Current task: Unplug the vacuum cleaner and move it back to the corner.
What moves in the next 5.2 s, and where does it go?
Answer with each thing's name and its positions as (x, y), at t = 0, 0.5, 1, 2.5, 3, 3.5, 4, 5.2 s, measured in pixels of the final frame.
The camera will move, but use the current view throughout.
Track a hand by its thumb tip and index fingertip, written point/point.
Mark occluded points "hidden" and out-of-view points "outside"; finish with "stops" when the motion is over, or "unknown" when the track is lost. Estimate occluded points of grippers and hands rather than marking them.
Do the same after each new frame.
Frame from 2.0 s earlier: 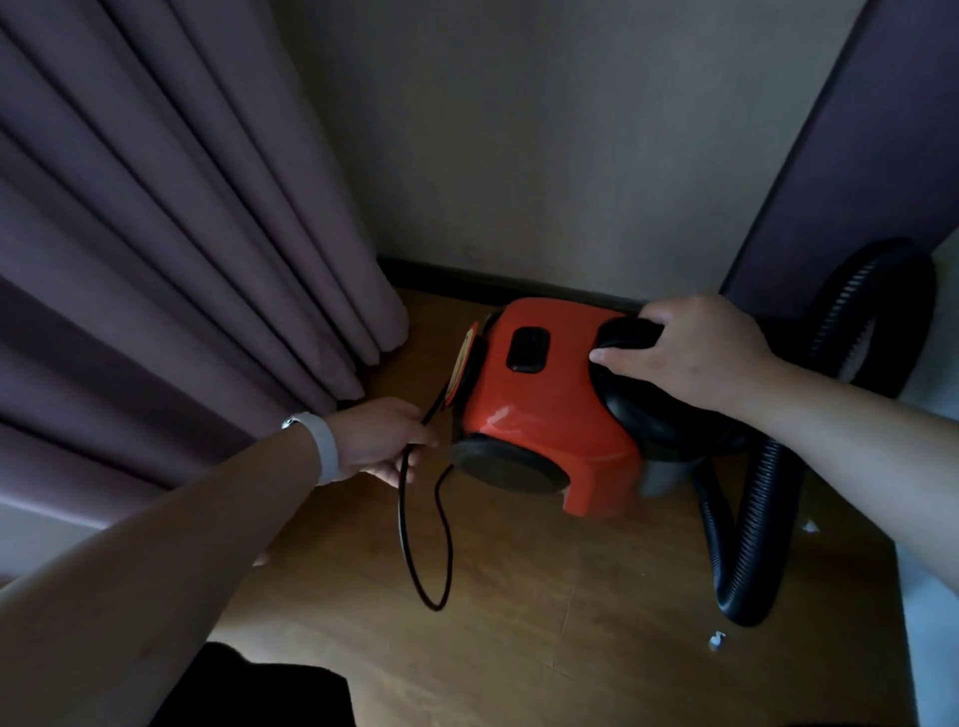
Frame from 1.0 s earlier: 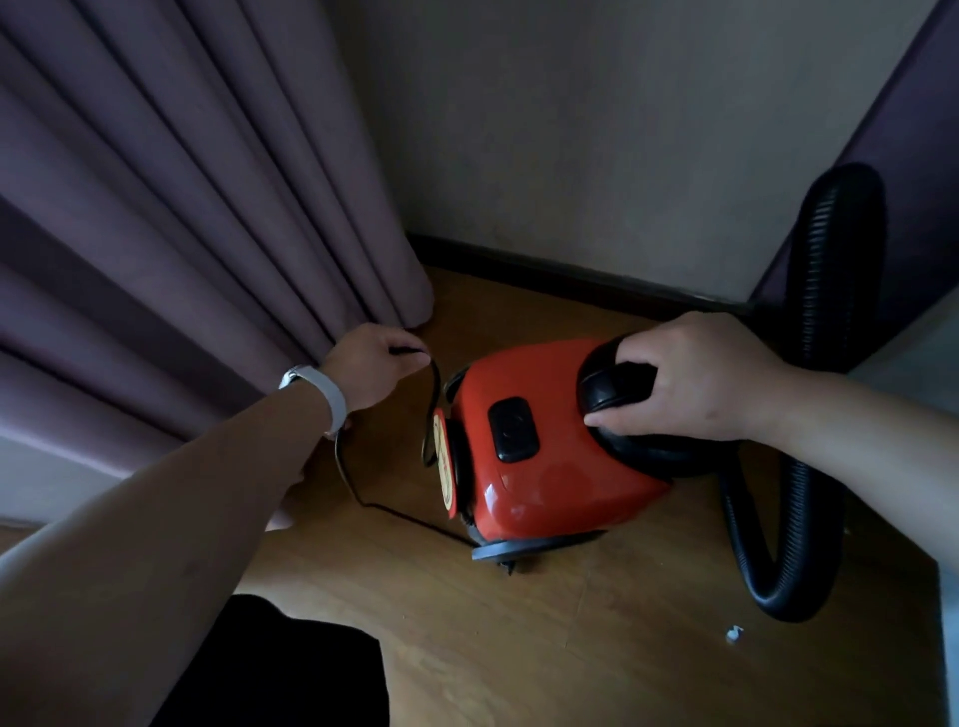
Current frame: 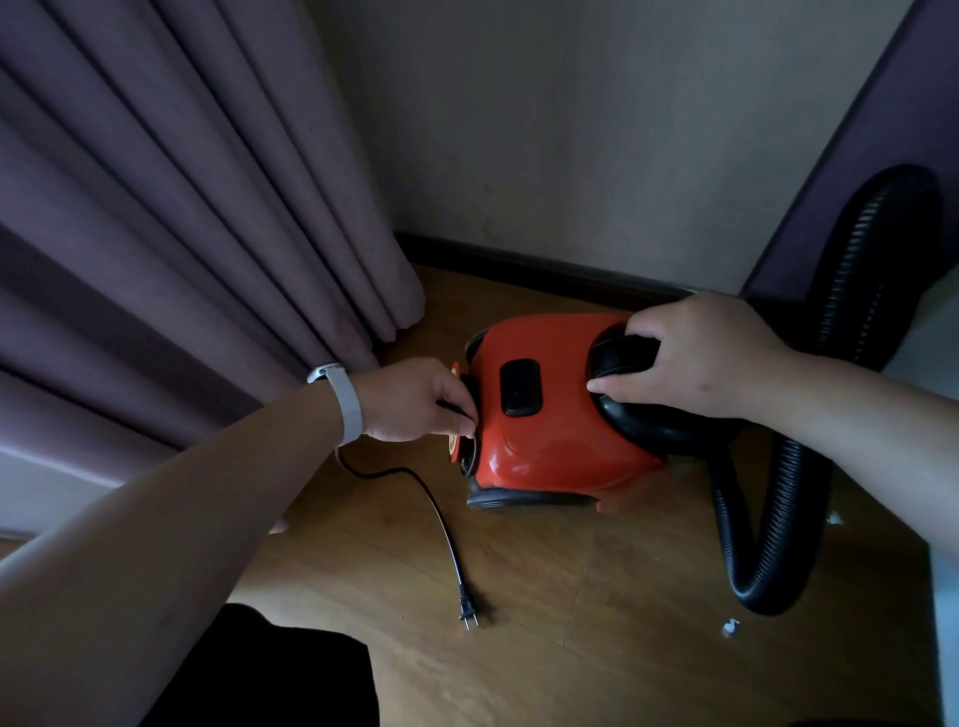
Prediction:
red canister vacuum cleaner: (574, 409) (568, 421) (570, 420) (591, 425) (588, 427) (585, 411) (600, 396) (535, 381)
black power cord with plug: (405, 472) (418, 460) (420, 489) (319, 485) (358, 465) (439, 480) (477, 473) (484, 451)
left hand: (473, 425)/(483, 431) (455, 401)/(452, 395) (429, 393)/(435, 410) (474, 421)/(473, 414) (445, 398)/(454, 401) (449, 411)/(462, 412) (486, 451)/(495, 442) (484, 486)/(480, 470)
right hand: (587, 385)/(631, 371) (591, 399)/(636, 383) (597, 377)/(650, 370) (602, 405)/(654, 387) (605, 397)/(647, 379) (605, 373)/(654, 363) (597, 366)/(645, 361) (517, 356)/(549, 342)

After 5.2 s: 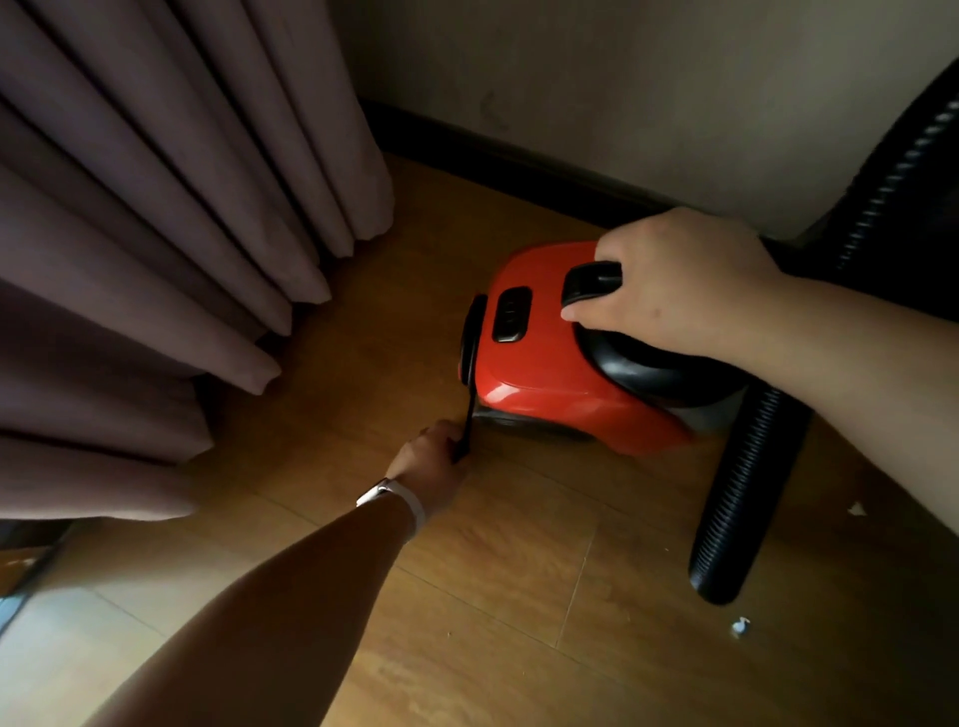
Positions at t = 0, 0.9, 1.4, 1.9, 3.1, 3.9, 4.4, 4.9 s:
red canister vacuum cleaner: (577, 343) (568, 352) (575, 361) (577, 368) (611, 399) (608, 361) (610, 383) (619, 390)
black power cord with plug: (469, 412) (422, 362) (418, 365) (413, 367) (442, 420) (478, 424) (332, 458) (401, 440)
left hand: (468, 458)/(462, 436) (451, 477)/(453, 470) unknown
right hand: (556, 304)/(605, 287) (565, 318)/(603, 300) (582, 344)/(614, 325) (576, 345)/(608, 320) (631, 403)/(684, 378) (611, 330)/(655, 313) (620, 373)/(663, 345) (628, 378)/(657, 355)

